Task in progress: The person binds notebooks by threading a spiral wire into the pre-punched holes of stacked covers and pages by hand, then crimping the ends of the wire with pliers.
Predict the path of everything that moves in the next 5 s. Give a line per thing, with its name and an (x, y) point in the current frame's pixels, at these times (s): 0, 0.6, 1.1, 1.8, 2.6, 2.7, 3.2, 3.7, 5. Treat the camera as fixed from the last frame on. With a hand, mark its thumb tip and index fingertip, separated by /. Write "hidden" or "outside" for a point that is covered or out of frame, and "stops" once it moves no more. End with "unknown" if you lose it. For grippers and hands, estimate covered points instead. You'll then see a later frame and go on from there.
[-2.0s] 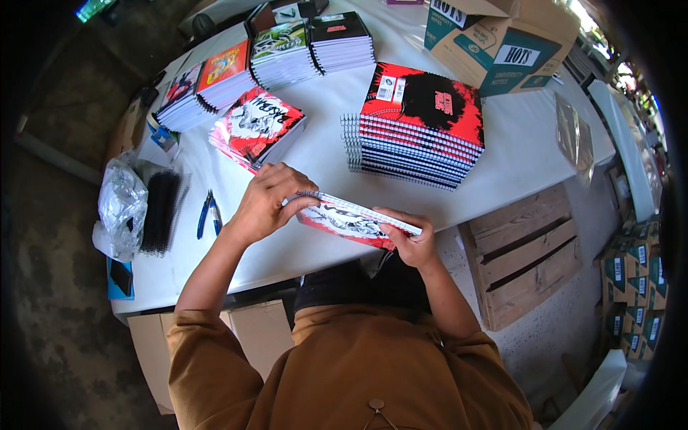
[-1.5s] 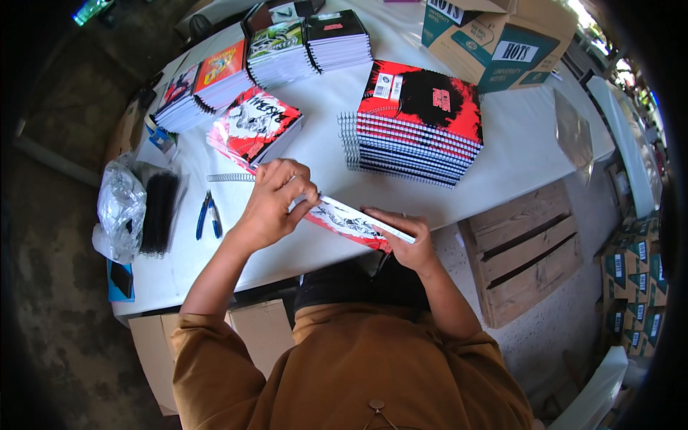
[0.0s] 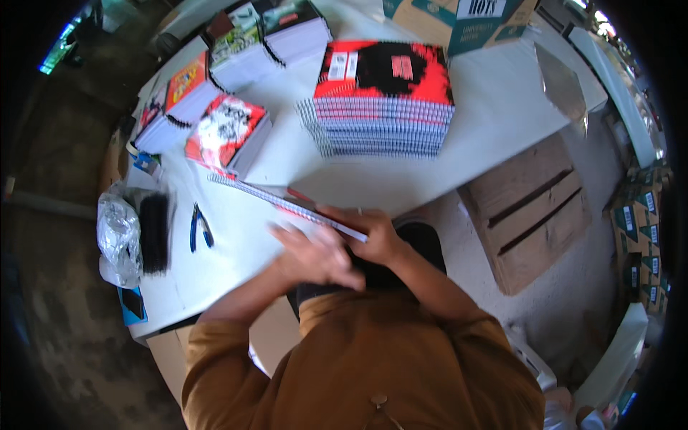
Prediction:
red baseball notebook: (301, 213) (296, 210) (283, 220) (325, 70) (382, 67) stops
red baseball notebook: (226, 130) (226, 130) (226, 130) (226, 130) (226, 130) (226, 130) (260, 180) (311, 207) (317, 201)
spiral binding wire: (274, 200) (289, 200) (289, 202) (373, 5) (388, 37) (386, 37) hidden hidden hidden
left hand: (356, 270)/(334, 230) (369, 276)/(331, 213) (351, 227)/(354, 203) (269, 137)/(263, 122) (307, 75)/(306, 86) (281, 85)/(277, 88) (284, 219)/(280, 205) (289, 220)/(292, 204) (166, 204)/(160, 198)
right hand: (335, 228)/(324, 209) (326, 231)/(319, 202) (329, 229)/(327, 215) (451, 99)/(421, 83) (450, 91)/(449, 82) (460, 103)/(466, 91) (348, 208)/(342, 188) (352, 203)/(349, 192) (367, 194)/(359, 180)

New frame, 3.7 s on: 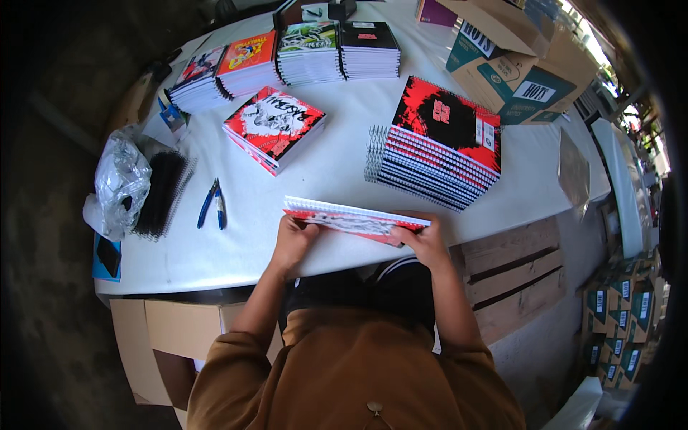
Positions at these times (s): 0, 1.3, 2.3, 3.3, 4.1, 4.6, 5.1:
red baseball notebook: (355, 223) (374, 220) (380, 219) (384, 227) (382, 228) (381, 231) (376, 247)
spiral binding wire: hidden (187, 149) (276, 185) (259, 206) (289, 175) (290, 172) (288, 198)
left hand: (314, 227)/(321, 213) (189, 167)/(185, 158) (304, 174)/(298, 199) (310, 199)/(315, 194) (317, 189)/(322, 172) (331, 217)/(321, 175) (319, 244)/(288, 201)
right hand: (389, 230)/(387, 219) (405, 226)/(402, 211) (406, 224)/(404, 209) (408, 235)/(404, 220) (402, 239)/(397, 222) (396, 245)/(394, 226) (387, 261)/(384, 242)

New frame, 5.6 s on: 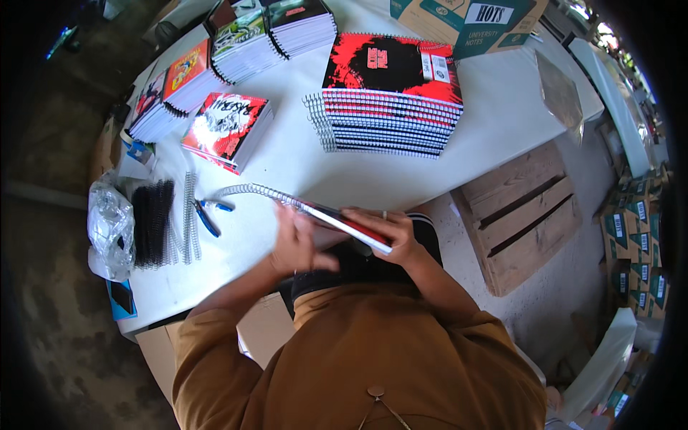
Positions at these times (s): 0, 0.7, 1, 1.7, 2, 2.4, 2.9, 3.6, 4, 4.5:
red baseball notebook: (339, 226) (318, 212) (308, 206) (305, 207) (281, 217) (313, 208) (291, 207) (290, 211) (310, 224) (369, 207)
spiral binding wire: (263, 191) (263, 197) (279, 194) (286, 190) (265, 209) (299, 192) (283, 197) (288, 199) (285, 204) (373, 170)
left hand: (332, 267)/(300, 217) (348, 257)/(337, 225) (358, 293)/(349, 247) (357, 235)/(281, 167) (340, 158)/(309, 111) (320, 149)/(252, 88) (367, 267)/(341, 205) (373, 228)/(366, 190) (353, 211)/(357, 201) (319, 195)/(309, 150)
right hand: (355, 235)/(346, 217) (346, 232)/(330, 210) (339, 231)/(327, 209) (326, 227)/(318, 201) (318, 238)/(306, 231) (329, 213)/(322, 189) (328, 226)/(317, 200) (334, 216)/(328, 204) (338, 221)/(333, 212) (407, 191)/(411, 170)

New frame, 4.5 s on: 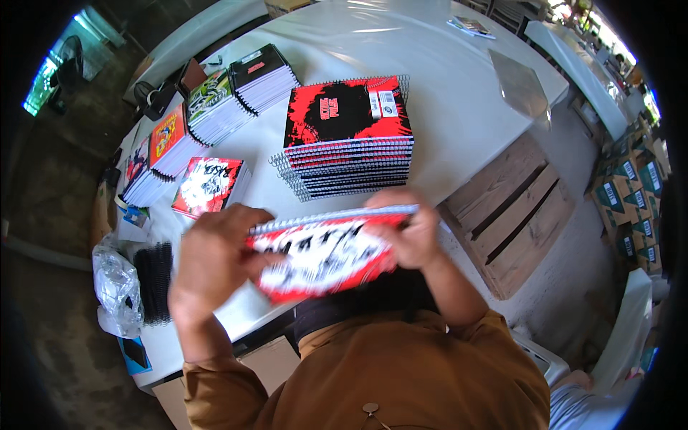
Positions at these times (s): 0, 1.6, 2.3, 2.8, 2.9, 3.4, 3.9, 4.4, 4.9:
red baseball notebook: (326, 254) (341, 110) stops
red baseball notebook: (208, 185) (297, 239) (294, 244) (301, 238) (303, 234) (305, 235) (309, 233) (311, 243) (305, 257)
spiral binding wire: (331, 217) (327, 145) (327, 145) hidden hidden hidden hidden hidden hidden
spiral binding wire: hidden hidden (182, 258) (163, 274) (183, 270) (213, 250) (211, 237) (217, 239) (227, 241)
left hand: (287, 248)/(271, 212) (279, 271)/(252, 245) (185, 262)/(175, 265) (161, 256)/(159, 256) (181, 250)/(182, 242) (238, 228)/(245, 239) (250, 233)/(242, 217) (252, 241)/(243, 231) (287, 272)/(232, 243)
right hand: (362, 231)/(360, 212) (332, 232)/(329, 224) (335, 237)/(322, 226) (343, 224)/(333, 213) (345, 221)/(335, 210) (349, 222)/(337, 210) (353, 224)/(341, 211) (350, 238)/(335, 225) (347, 255)/(328, 241)

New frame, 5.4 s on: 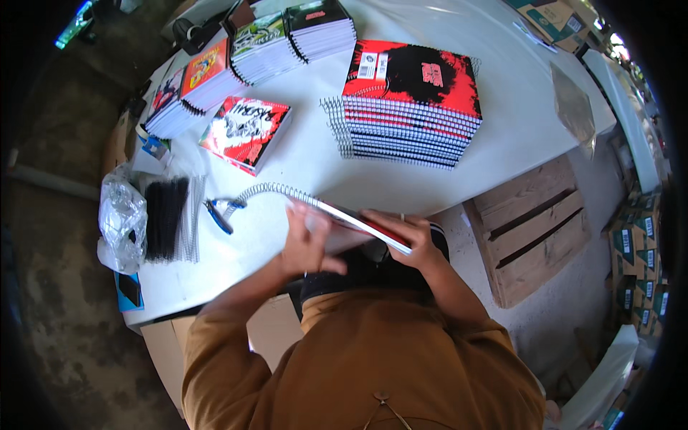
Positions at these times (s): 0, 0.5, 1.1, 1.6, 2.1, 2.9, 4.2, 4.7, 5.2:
red baseball notebook: (355, 225) (345, 238) (343, 233) (334, 211) (325, 223) (425, 69) (414, 70) stops
red baseball notebook: (245, 129) (245, 129) (245, 129) (245, 129) (245, 129) (245, 129) (338, 201) (341, 194) (361, 185)
spiral binding wire: (274, 188) (278, 210) (282, 198) (316, 197) (311, 202) (426, 46) stops
spiral binding wire: hidden hidden hidden hidden hidden hidden hidden (194, 200) (229, 190)
left hand: (338, 257)/(301, 205) (344, 262)/(302, 204) (371, 278)/(355, 217) (377, 290)/(366, 231) (373, 223)/(382, 209) (394, 92)/(398, 72) (286, 216)/(284, 196) (200, 202)/(189, 205) (232, 181)/(242, 181)
right hand: (374, 235)/(363, 215) (363, 243)/(347, 222) (356, 240)/(341, 216) (354, 231)/(343, 203) (356, 223)/(355, 216) (469, 110)/(496, 106) (370, 208)/(359, 188) (369, 196)/(361, 181) (391, 184)/(384, 169)

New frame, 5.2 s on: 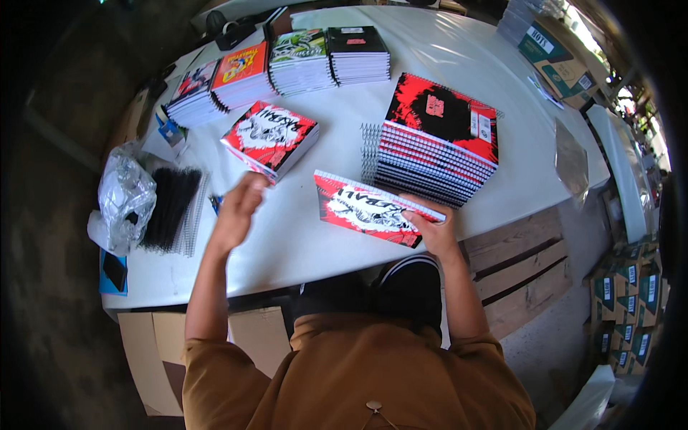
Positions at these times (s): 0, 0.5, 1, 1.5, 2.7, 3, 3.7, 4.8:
red baseball notebook: (373, 211) (373, 213) (372, 217) (369, 220) (353, 247) (363, 254) (352, 249) (324, 224)
spiral binding wire: (247, 193) (268, 184) (269, 208) (270, 190) (281, 202) (288, 207) (298, 211) (339, 209)
left hand: (253, 185)/(261, 187) (296, 178)/(291, 187) (305, 186)/(301, 194) (310, 191)/(319, 162) (328, 245)/(278, 191) (340, 281)/(315, 227) (364, 313)/(352, 261) (380, 291)/(362, 228)
right hand: (405, 214)/(401, 198) (406, 215)/(402, 200) (407, 221)/(402, 205) (402, 227)/(396, 213) (380, 258)/(373, 244) (378, 266)/(374, 247) (378, 259)/(377, 239) (358, 255)/(361, 229)

